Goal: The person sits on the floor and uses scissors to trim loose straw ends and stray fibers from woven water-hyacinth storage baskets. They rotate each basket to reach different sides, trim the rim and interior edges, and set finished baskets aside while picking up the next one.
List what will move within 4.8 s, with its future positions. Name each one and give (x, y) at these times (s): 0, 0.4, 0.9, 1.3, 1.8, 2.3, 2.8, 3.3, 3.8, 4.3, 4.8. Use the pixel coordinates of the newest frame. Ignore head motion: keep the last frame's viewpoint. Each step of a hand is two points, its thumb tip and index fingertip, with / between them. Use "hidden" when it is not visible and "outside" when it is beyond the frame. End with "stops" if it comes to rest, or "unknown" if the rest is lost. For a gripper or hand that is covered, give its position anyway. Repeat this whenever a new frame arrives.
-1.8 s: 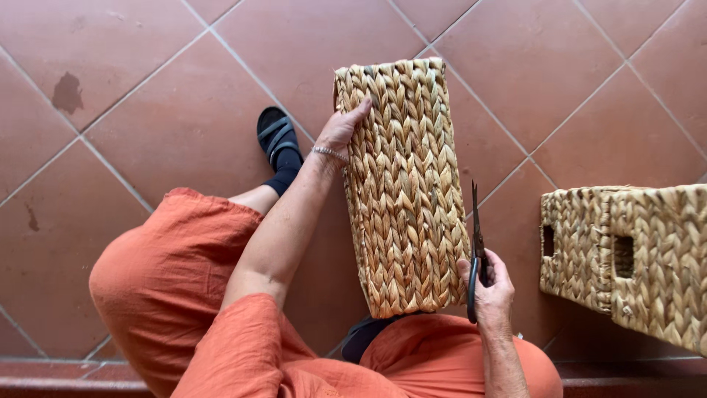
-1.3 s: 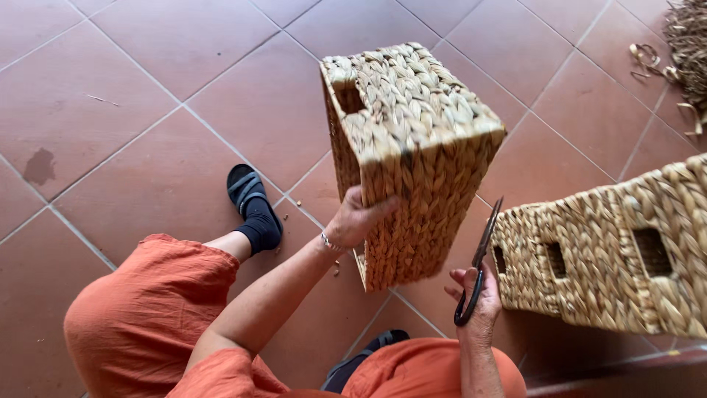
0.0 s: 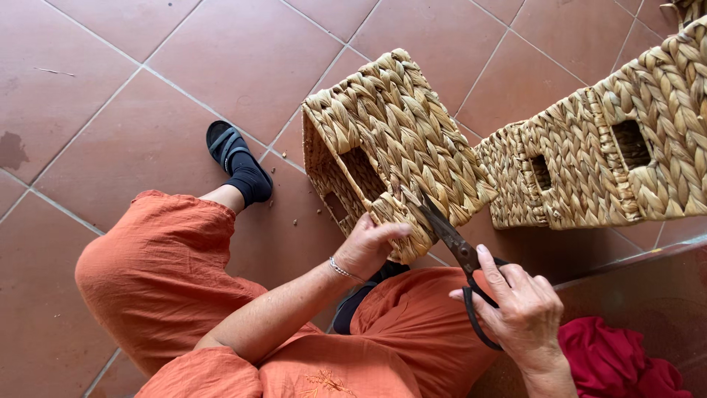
large black-handled scissors: (462, 252) (462, 256) (449, 244) (458, 251) (475, 277) (478, 221) (467, 221) (464, 225) (464, 222) (493, 232) (496, 232)
left hand: (404, 228)/(403, 211) (396, 214)/(403, 198) (401, 218)/(407, 199) (397, 219)/(400, 196) (389, 201)/(393, 199) (383, 206)/(385, 208) (420, 150)/(428, 141) (416, 153)/(438, 139) (419, 130)/(439, 129) (274, 60)/(282, 37) (331, 100)/(331, 91)
right hand: (456, 290)/(482, 249) (456, 298)/(482, 252) (441, 283)/(469, 234) (445, 280)/(472, 238) (464, 317)/(494, 270) (463, 259)/(499, 218) (455, 261)/(488, 219) (450, 265)/(485, 220) (466, 253)/(486, 217) (483, 273)/(508, 228) (486, 266)/(506, 225)

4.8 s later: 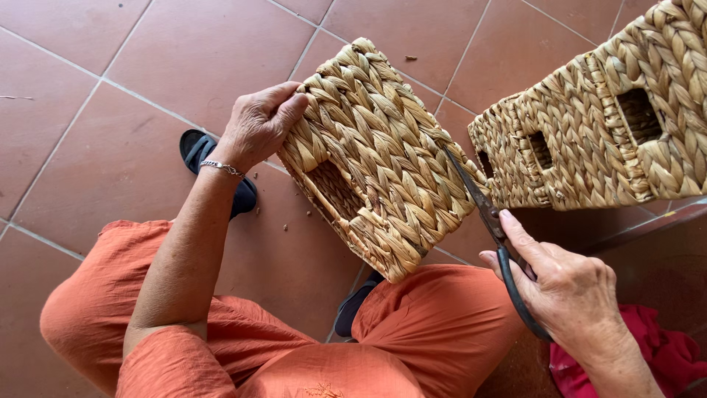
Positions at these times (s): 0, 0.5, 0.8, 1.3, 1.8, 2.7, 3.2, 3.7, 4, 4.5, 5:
woven water-hyacinth basket: (378, 159) (384, 167) (387, 163) (373, 155) (371, 124) (344, 123) (338, 131) (312, 151) (306, 153) stops
large black-handled scissors: (495, 223) (497, 207) (553, 236) (520, 228) (503, 212) (424, 234) (415, 223) (388, 233) (387, 240) (384, 252) (381, 250)
left hand: (304, 98)/(305, 86) (312, 103)/(315, 91) (303, 106)/(305, 91) (304, 185)/(334, 175) (336, 143)/(344, 120) (327, 231)/(333, 224) (292, 186)/(314, 182) (281, 222)/(290, 216) (325, 181)/(330, 166) (368, 170)/(368, 170) (378, 159)/(380, 159)
right hand: (486, 260)/(506, 215) (495, 237)/(503, 190) (551, 272)/(566, 218) (512, 250)/(526, 220) (500, 235)/(506, 209) (417, 236)/(416, 251) (409, 232)/(412, 217) (383, 247)/(393, 222) (380, 252)/(388, 229) (371, 278)/(393, 244) (368, 270)/(392, 241)

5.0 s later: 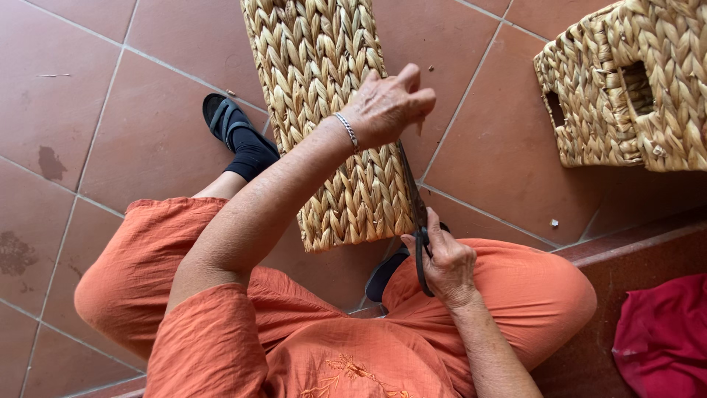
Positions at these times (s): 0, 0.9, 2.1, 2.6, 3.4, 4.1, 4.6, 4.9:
woven water-hyacinth basket: (326, 116) (365, 111) (368, 112) (368, 112) (371, 116) (388, 101) (411, 64) (414, 91)
large black-handled scissors: (419, 216) (450, 200) (410, 125) (432, 123) (448, 159) (470, 151) (539, 198) (520, 259)
left hand: (416, 112)/(418, 112) (321, 135)/(344, 135) (361, 60)/(354, 59) (309, 15)/(310, 19) (309, 90)/(328, 94) (319, 61)/(337, 65) (364, 178)/(381, 163) (372, 222)/(386, 206)
right hand: (404, 237)/(431, 205) (434, 225)/(459, 193) (408, 160)/(428, 113) (422, 149)/(440, 107) (439, 177)/(452, 153) (462, 175)/(476, 141) (510, 227)/(555, 182) (504, 289)/(547, 251)

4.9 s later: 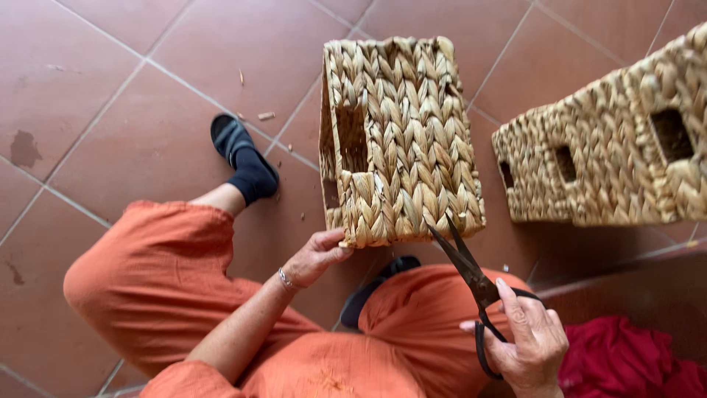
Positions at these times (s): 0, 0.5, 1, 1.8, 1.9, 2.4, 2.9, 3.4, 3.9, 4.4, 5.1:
woven water-hyacinth basket: (400, 144) (386, 154) (390, 156) (388, 158) (387, 156) (389, 159) (391, 161) (396, 163) (396, 164) (399, 163) (404, 158)
large black-handled scissors: (482, 290) (480, 334) (476, 329) (461, 307) (459, 303) (487, 349) (495, 336) (505, 341) (505, 337) (503, 331) (510, 321)
left hand: (351, 251)/(365, 239) (336, 223)/(362, 212) (344, 232)/(370, 224) (346, 235)/(373, 223) (344, 235)/(373, 223) (344, 238)/(371, 226) (356, 238)/(381, 225) (362, 240)/(385, 230) (360, 242)/(385, 228) (367, 246)/(386, 238) (381, 243)/(390, 240)
right hand: (467, 318)/(504, 282) (474, 382)/(497, 327) (469, 361)/(491, 326) (452, 342)/(477, 306) (451, 339)/(473, 296) outside/(503, 340) outside/(513, 335) outside/(524, 338) outside/(524, 336) (542, 397)/(526, 339) (573, 383)/(529, 317)

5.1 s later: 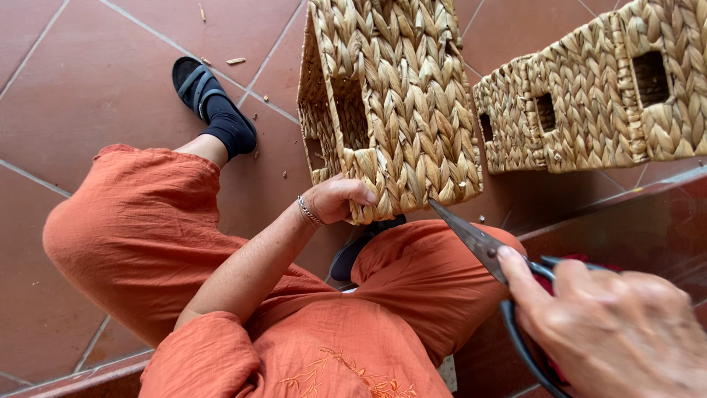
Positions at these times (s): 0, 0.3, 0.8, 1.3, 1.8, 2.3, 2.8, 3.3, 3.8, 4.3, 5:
large black-handled scissors: (497, 259) (507, 262) (493, 259) (479, 248) (479, 243) (458, 228) (441, 211) (447, 217) (464, 229) (457, 228) (444, 219)
left hand: (368, 196)/(377, 194) (371, 192)/(377, 192) (365, 200)/(376, 196) (371, 191)/(378, 195) (371, 150)/(382, 147) (378, 158)/(389, 152) (378, 162)/(387, 155) (376, 165)/(385, 155) (385, 159)/(375, 159) (375, 142)/(384, 144) (378, 145)/(388, 143)
right hand: (552, 306)/(515, 253) (547, 326)/(525, 262) (551, 299)/(508, 252) (530, 288)/(504, 244) (480, 286)/(502, 238) (456, 268)/(478, 224) (433, 250)/(460, 198) (433, 247)/(461, 201) (446, 263)/(478, 224) (446, 266)/(475, 222) (431, 259)/(464, 210)

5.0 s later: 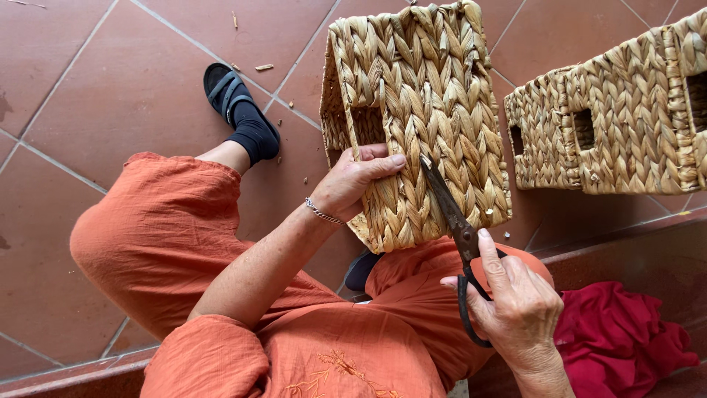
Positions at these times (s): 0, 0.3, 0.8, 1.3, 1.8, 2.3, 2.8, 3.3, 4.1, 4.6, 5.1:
woven water-hyacinth basket: (415, 125) (416, 127) (417, 131) (410, 126) (394, 125) (413, 129) stops
large black-handled scissors: (464, 238) (452, 225) (451, 223) (526, 252) (474, 284) (474, 286) (465, 292) (462, 277) (466, 279) (476, 276) (475, 272)
left hand: (399, 158)/(410, 156) (399, 162)/(408, 164) (397, 166)/(409, 167) (376, 148)/(389, 141) (342, 141)/(365, 126) (419, 199)/(437, 193) (433, 205)/(444, 187) (442, 213)/(452, 199) (342, 148)/(345, 141) (347, 157)/(350, 150) (350, 158)/(354, 153)
right hand: (448, 278)/(486, 231) (433, 267)/(474, 218) (434, 263)/(474, 215) (506, 274)/(533, 247) (450, 309)/(498, 282) (457, 318)/(498, 288) (449, 321)/(488, 292) (444, 306)/(484, 273) (451, 302)/(487, 271) (459, 307)/(499, 270) (459, 297)/(499, 264)

